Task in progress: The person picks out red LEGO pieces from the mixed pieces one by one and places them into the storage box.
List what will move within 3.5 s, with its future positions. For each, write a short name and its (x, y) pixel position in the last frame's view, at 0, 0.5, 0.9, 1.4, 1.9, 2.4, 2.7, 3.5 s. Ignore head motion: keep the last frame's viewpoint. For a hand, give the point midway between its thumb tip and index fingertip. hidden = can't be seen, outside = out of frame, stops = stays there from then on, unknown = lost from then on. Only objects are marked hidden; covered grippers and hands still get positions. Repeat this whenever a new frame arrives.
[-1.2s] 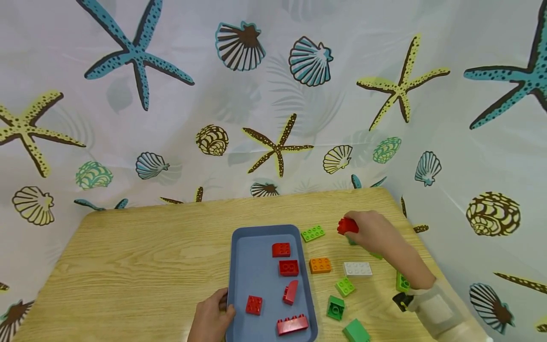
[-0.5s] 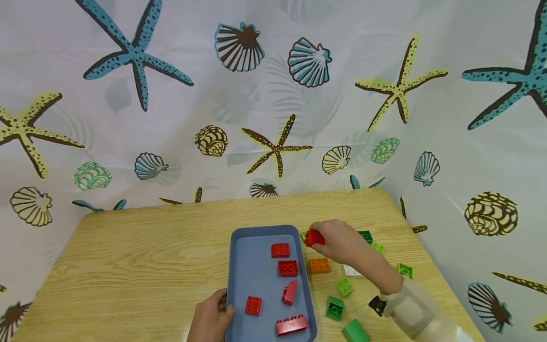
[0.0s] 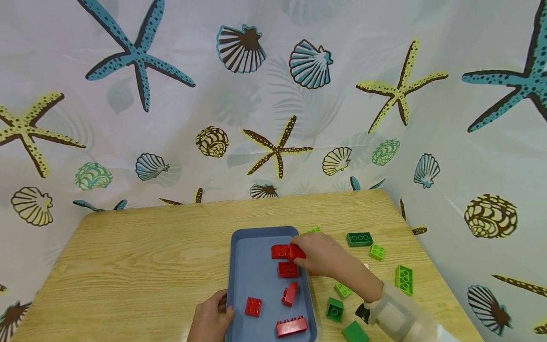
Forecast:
red LEGO brick: (295, 253) (282, 261) (274, 267) (270, 274) (266, 278) (264, 282) (263, 282) hidden
right hand: (294, 251) (283, 260) (275, 262) (271, 270) (267, 275) stops

